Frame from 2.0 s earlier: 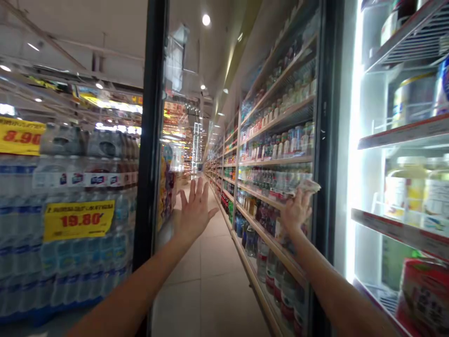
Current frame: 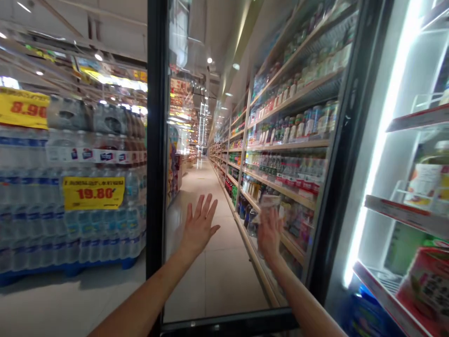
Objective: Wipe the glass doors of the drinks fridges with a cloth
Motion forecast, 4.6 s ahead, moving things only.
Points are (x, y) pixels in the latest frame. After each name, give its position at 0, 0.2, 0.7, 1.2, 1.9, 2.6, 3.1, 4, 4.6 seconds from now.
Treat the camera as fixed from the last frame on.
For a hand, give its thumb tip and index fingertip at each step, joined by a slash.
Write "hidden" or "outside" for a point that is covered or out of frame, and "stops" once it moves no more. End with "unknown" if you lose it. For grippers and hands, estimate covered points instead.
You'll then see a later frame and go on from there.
small whitish cloth: (269, 204) (250, 219) (249, 226) (291, 224) (269, 207) (185, 248) (172, 222) (227, 170) (297, 151)
left hand: (217, 224)/(216, 202) (216, 230)/(215, 206) (214, 237)/(214, 212) (214, 236)/(213, 214) (203, 238)/(201, 216) (171, 237)/(172, 215) (157, 219)/(151, 196) (206, 173)/(198, 149) (209, 164)/(197, 140)
right hand: (264, 227)/(264, 211) (253, 236)/(247, 223) (253, 244)/(246, 231) (282, 241)/(281, 227) (257, 229)/(259, 214) (195, 252)/(184, 247) (181, 230)/(171, 224) (246, 183)/(238, 173) (286, 169)/(284, 157)

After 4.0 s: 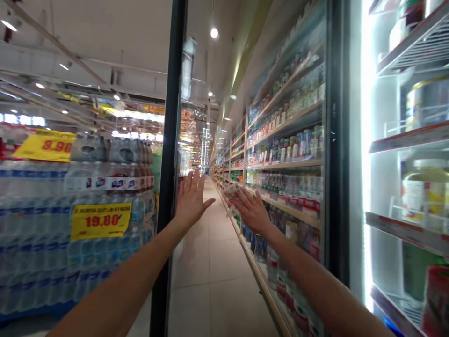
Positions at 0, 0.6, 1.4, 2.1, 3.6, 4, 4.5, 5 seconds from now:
small whitish cloth: (232, 193) (294, 172) (259, 148) (247, 159) (195, 191) (243, 186) (252, 182) (274, 183)
left hand: (212, 197)/(205, 175) (214, 188)/(204, 167) (212, 181)/(202, 159) (211, 184)/(203, 163) (181, 201)/(174, 173) (208, 205)/(202, 178) (216, 207)/(209, 182) (229, 211)/(223, 186)
right hand: (250, 204)/(241, 195) (286, 189)/(283, 178) (263, 165)/(258, 152) (251, 177)/(245, 164) (210, 207)/(197, 198) (253, 202)/(244, 192) (259, 200)/(252, 189) (275, 203)/(270, 191)

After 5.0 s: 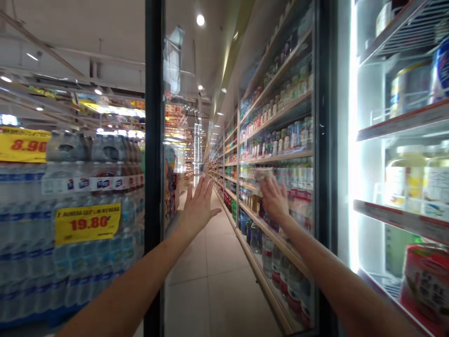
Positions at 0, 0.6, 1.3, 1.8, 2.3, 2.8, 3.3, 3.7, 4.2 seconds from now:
small whitish cloth: (264, 176) (309, 187) (243, 201) (231, 215) (243, 225) (242, 247) (247, 252) (267, 236) (234, 204)
left hand: (219, 206)/(212, 181) (222, 212)/(217, 186) (227, 222)/(224, 195) (226, 230)/(221, 203) (224, 247)/(220, 220) (222, 258)/(219, 231) (215, 267)/(217, 240) (213, 269)/(216, 243) (192, 257)/(189, 233)
right hand: (266, 196)/(260, 184) (288, 200)/(291, 188) (254, 219)/(246, 207) (246, 230)/(237, 218) (254, 242)/(245, 229) (254, 266)/(243, 252) (259, 271)/(250, 254) (266, 260)/(261, 244) (236, 232)/(229, 219)

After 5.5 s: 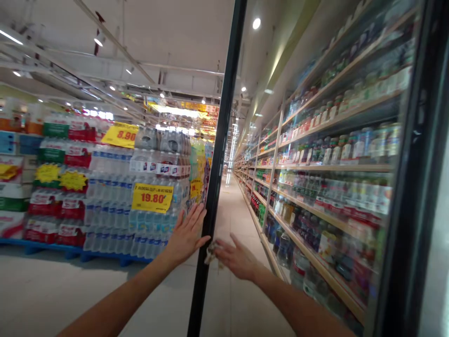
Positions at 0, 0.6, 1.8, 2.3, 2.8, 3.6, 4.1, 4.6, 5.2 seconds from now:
small whitish cloth: (213, 250) (252, 140) (375, 162) (365, 160) (355, 154) (357, 166) (381, 175) (363, 169) (286, 151)
left hand: (209, 233)/(207, 209) (229, 193)/(227, 172) (250, 182)/(245, 161) (257, 182)/(252, 160) (264, 184)/(260, 161) (270, 190)/(265, 166) (269, 190)/(266, 166) (269, 191)/(266, 169) (258, 191)/(255, 169)
right hand: (223, 260)/(213, 254) (252, 164)/(247, 152) (346, 169)/(351, 157) (343, 171)/(350, 158) (337, 174)/(339, 160) (337, 183)/(338, 168) (348, 186)/(353, 171) (333, 182)/(338, 167) (288, 174)/(283, 160)

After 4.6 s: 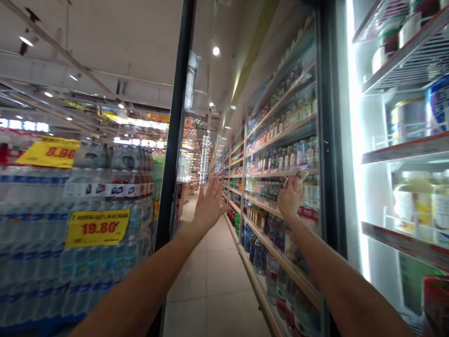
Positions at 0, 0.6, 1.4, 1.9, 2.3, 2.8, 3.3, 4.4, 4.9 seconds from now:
small whitish cloth: (297, 176) (238, 165) (179, 209) (187, 235) (214, 210) (241, 196) (251, 200) (302, 212) (290, 233)
left hand: (226, 204)/(222, 183) (216, 206)/(211, 185) (161, 217)/(156, 192) (171, 239)/(169, 213) (199, 231)/(194, 205) (220, 220)/(213, 197) (228, 226)/(224, 202) (240, 241)/(237, 217) (235, 257)/(233, 231)
right hand: (279, 189)/(282, 175) (242, 186)/(237, 173) (191, 220)/(178, 211) (197, 247)/(185, 239) (221, 224)/(212, 214) (252, 210)/(244, 199) (256, 218)/(248, 207) (285, 229)/(287, 213) (280, 248)/(279, 233)

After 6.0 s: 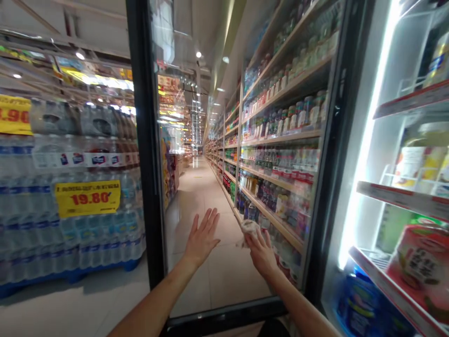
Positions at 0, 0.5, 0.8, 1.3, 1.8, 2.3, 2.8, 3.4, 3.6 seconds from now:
small whitish cloth: (250, 229) (215, 221) (222, 170) (185, 172) (170, 154) (198, 87) (266, 96) (302, 116) (244, 127)
left hand: (220, 237)/(219, 215) (197, 237)/(194, 215) (180, 234)/(176, 211) (167, 234)/(159, 209) (157, 211)/(143, 184) (173, 168)/(162, 137) (187, 150)/(180, 125) (212, 151)/(203, 127) (216, 151)/(206, 127)
right hand: (258, 245)/(248, 233) (230, 224)/(219, 216) (224, 197)/(215, 184) (192, 203)/(179, 191) (180, 175)/(166, 167) (201, 114)/(196, 94) (250, 117)/(251, 99) (286, 131)/(290, 118) (256, 144)/(249, 129)

